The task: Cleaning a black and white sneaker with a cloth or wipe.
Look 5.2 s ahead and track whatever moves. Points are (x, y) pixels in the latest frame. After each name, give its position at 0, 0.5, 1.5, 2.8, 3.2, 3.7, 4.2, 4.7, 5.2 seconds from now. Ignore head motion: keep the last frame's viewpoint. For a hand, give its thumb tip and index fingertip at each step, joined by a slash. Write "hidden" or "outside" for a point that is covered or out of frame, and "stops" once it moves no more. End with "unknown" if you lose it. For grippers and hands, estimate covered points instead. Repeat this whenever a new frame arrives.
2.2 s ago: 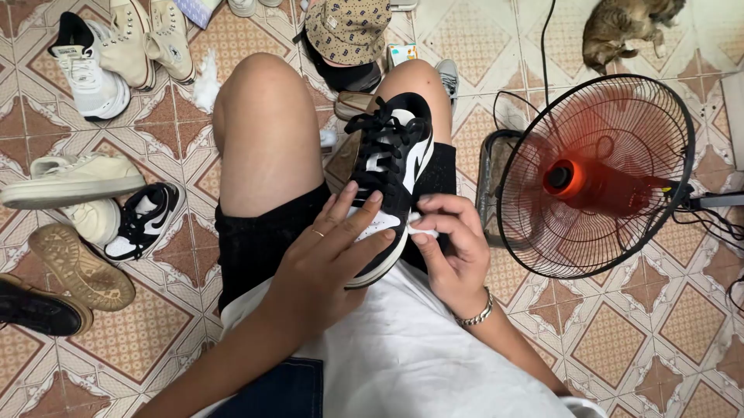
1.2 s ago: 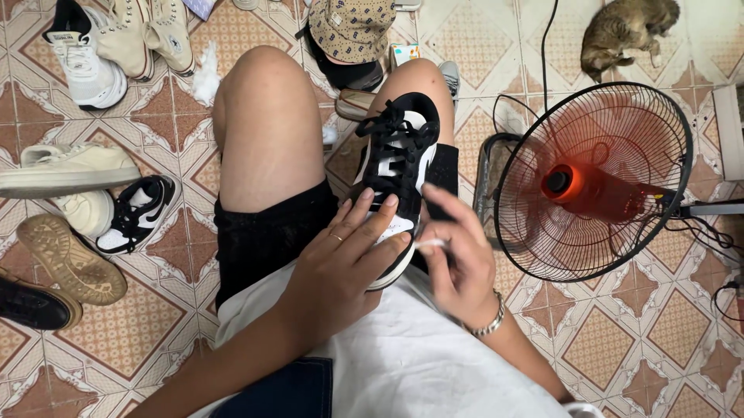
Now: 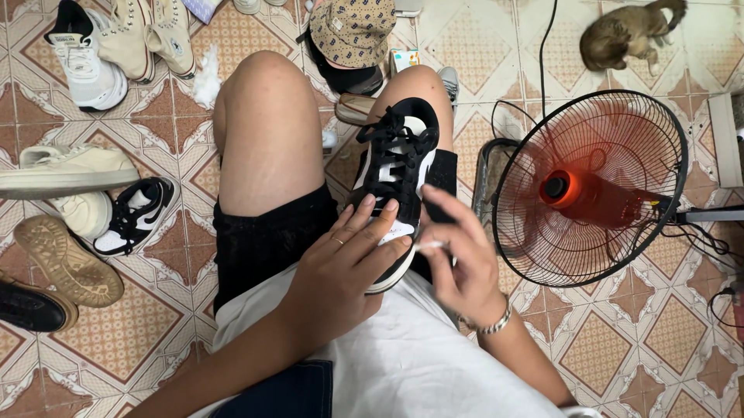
small white wipe: (430, 245) (429, 263) (429, 272) (431, 271) (438, 256) (437, 256) (436, 258) (438, 262) (438, 265)
left hand: (379, 277)/(403, 239) (381, 273)/(408, 235) (390, 271)/(414, 234) (393, 273)/(415, 237) (394, 266)/(416, 236) (391, 278)/(415, 237) (394, 269)/(412, 237) stops
right hand: (424, 236)/(422, 239) (427, 257)/(424, 255) (428, 265)/(423, 264) (428, 263)/(427, 263) (438, 250)/(436, 250) (441, 249)/(438, 250) (440, 251)/(437, 253) (438, 254)/(435, 254) (439, 259)/(434, 260)

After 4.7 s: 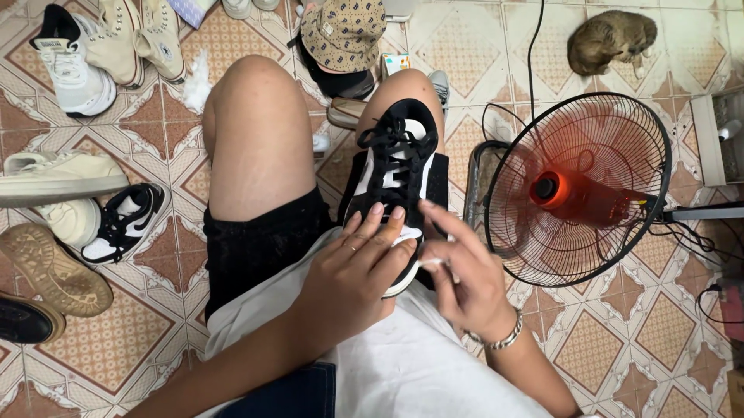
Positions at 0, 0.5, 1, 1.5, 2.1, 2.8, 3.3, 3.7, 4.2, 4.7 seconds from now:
small white wipe: (430, 262) (430, 265) (428, 265) (425, 274) (428, 265) (418, 267) (419, 249) (417, 247) (416, 251) (409, 259)
left hand: (391, 268)/(407, 242) (392, 266)/(406, 239) (390, 272)/(406, 235) (391, 265)/(406, 235) (390, 269)/(405, 241) (378, 266)/(393, 232) (373, 261)/(388, 234) (371, 271)/(388, 237) (371, 268)/(387, 237) (368, 274)/(382, 239)
right hand: (430, 255)/(427, 254) (431, 259)/(427, 260) (432, 259)/(427, 260) (424, 266)/(421, 266) (428, 256)/(427, 258) (422, 259)/(415, 259) (420, 245)/(416, 244) (423, 240)/(417, 241) (420, 246)/(415, 248) (408, 251)/(405, 251)

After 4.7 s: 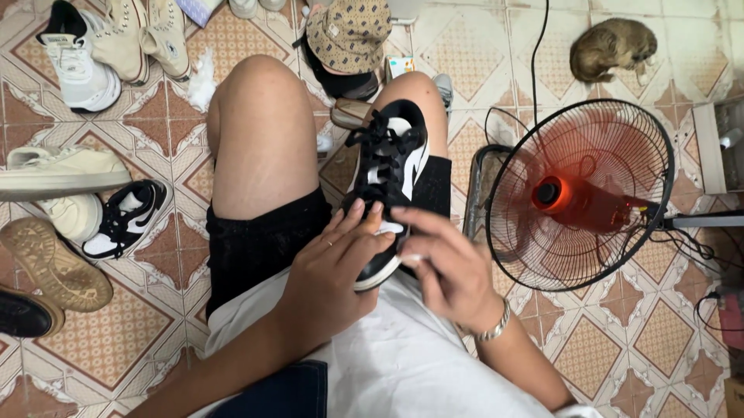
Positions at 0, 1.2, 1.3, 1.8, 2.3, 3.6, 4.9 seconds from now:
black and white sneaker: (384, 192) (384, 192) (385, 193) (392, 205) (448, 204) (350, 233) (340, 242)
small white wipe: (412, 258) (427, 241) (427, 229) (487, 221) (515, 225) (460, 203) (396, 235)
left hand: (370, 273)/(384, 237) (369, 266)/(389, 235) (374, 264)/(389, 234) (383, 287)/(401, 230) (432, 247)/(450, 208) (405, 240)/(371, 224) (388, 233)/(367, 249)
right hand: (411, 250)/(408, 249) (416, 237)/(415, 236) (418, 224)/(421, 224) (500, 221)/(484, 213) (528, 230)/(506, 209) (453, 202)/(456, 186) (397, 242)/(394, 226)

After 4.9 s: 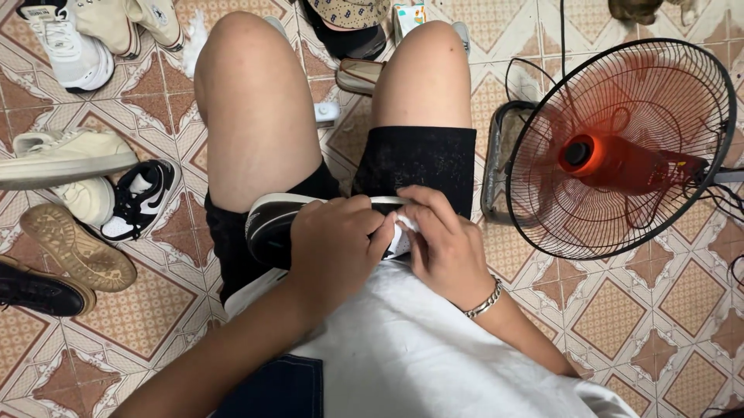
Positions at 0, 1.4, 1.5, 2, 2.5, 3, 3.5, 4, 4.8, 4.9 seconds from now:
black and white sneaker: (343, 230) (343, 227) (344, 226) (345, 224) (349, 222) (350, 212) (347, 201) (350, 200) (350, 171) (347, 171)
small white wipe: (406, 221) (408, 226) (401, 237) (399, 235) (440, 221) (408, 240) (419, 235) (413, 238) (469, 179) (467, 179)
left hand: (395, 219)/(374, 236) (395, 211)/(374, 230) (388, 201)/(366, 218) (396, 198)/(369, 213) (378, 257)/(380, 248) (375, 237)/(370, 243) (387, 230)/(384, 223) (387, 221)/(387, 213) (396, 231)/(420, 153) (390, 233)/(416, 154)
right hand: (407, 227)/(403, 211) (412, 230)/(404, 216) (407, 242)/(395, 227) (404, 234)/(394, 224) (428, 221)/(427, 216) (407, 240)/(399, 232) (415, 234)/(410, 228) (416, 235)/(407, 231) (457, 178)/(462, 168) (454, 178)/(460, 168)

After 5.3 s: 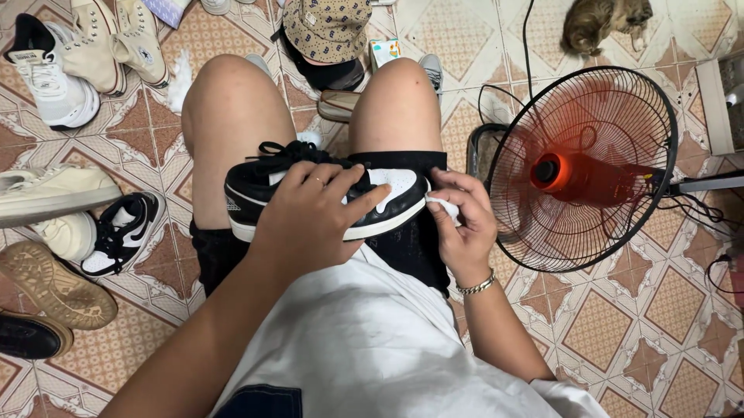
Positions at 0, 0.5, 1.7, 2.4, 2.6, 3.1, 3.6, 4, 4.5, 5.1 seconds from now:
black and white sneaker: (325, 197) (325, 195) (323, 196) (325, 195) (327, 194) (328, 195) (331, 197) (332, 193) (334, 187) (334, 185)
small white wipe: (443, 207) (424, 216) (420, 219) (429, 211) (416, 223) (431, 210) (430, 215) (419, 221) (429, 210) (421, 210)
left hand: (358, 237)/(387, 186) (359, 237)/(387, 185) (358, 234)/(386, 187) (362, 233)/(389, 185) (359, 233)/(390, 186) (360, 233)/(391, 183) (364, 236)/(393, 183) (370, 236)/(392, 180) (371, 230)/(392, 175) (375, 221)/(391, 175)
right hand: (429, 201)/(432, 194) (410, 212)/(415, 208) (413, 215)/(411, 210) (429, 207)/(420, 201) (408, 218)/(407, 212) (425, 207)/(422, 203) (426, 211)/(422, 204) (414, 217)/(411, 211) (418, 203)/(416, 200) (411, 208)/(410, 201)

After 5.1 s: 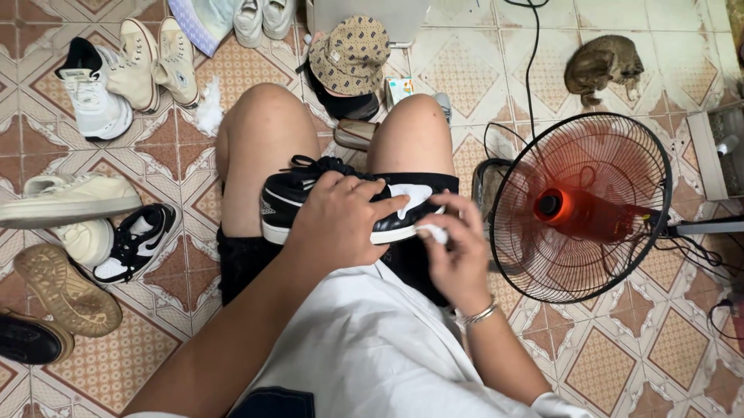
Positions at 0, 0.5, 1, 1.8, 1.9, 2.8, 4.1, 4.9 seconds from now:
black and white sneaker: (353, 206) (351, 204) (353, 204) (352, 205) (353, 202) (353, 204) (355, 208) (383, 239)
small white wipe: (432, 232) (416, 236) (428, 225) (417, 232) (415, 233) (412, 233) (425, 234) (470, 234)
left hand: (390, 240)/(406, 198) (387, 242)/(403, 198) (387, 239)/(401, 195) (391, 239)/(403, 198) (395, 235)/(403, 196) (391, 240)/(401, 198) (384, 251)/(368, 168) (390, 275)/(349, 218)
right hand: (423, 230)/(422, 223) (404, 232)/(407, 227) (414, 223)/(417, 218) (404, 230)/(406, 225) (403, 232)/(405, 227) (400, 232)/(403, 226) (412, 232)/(414, 226) (455, 232)/(453, 228)

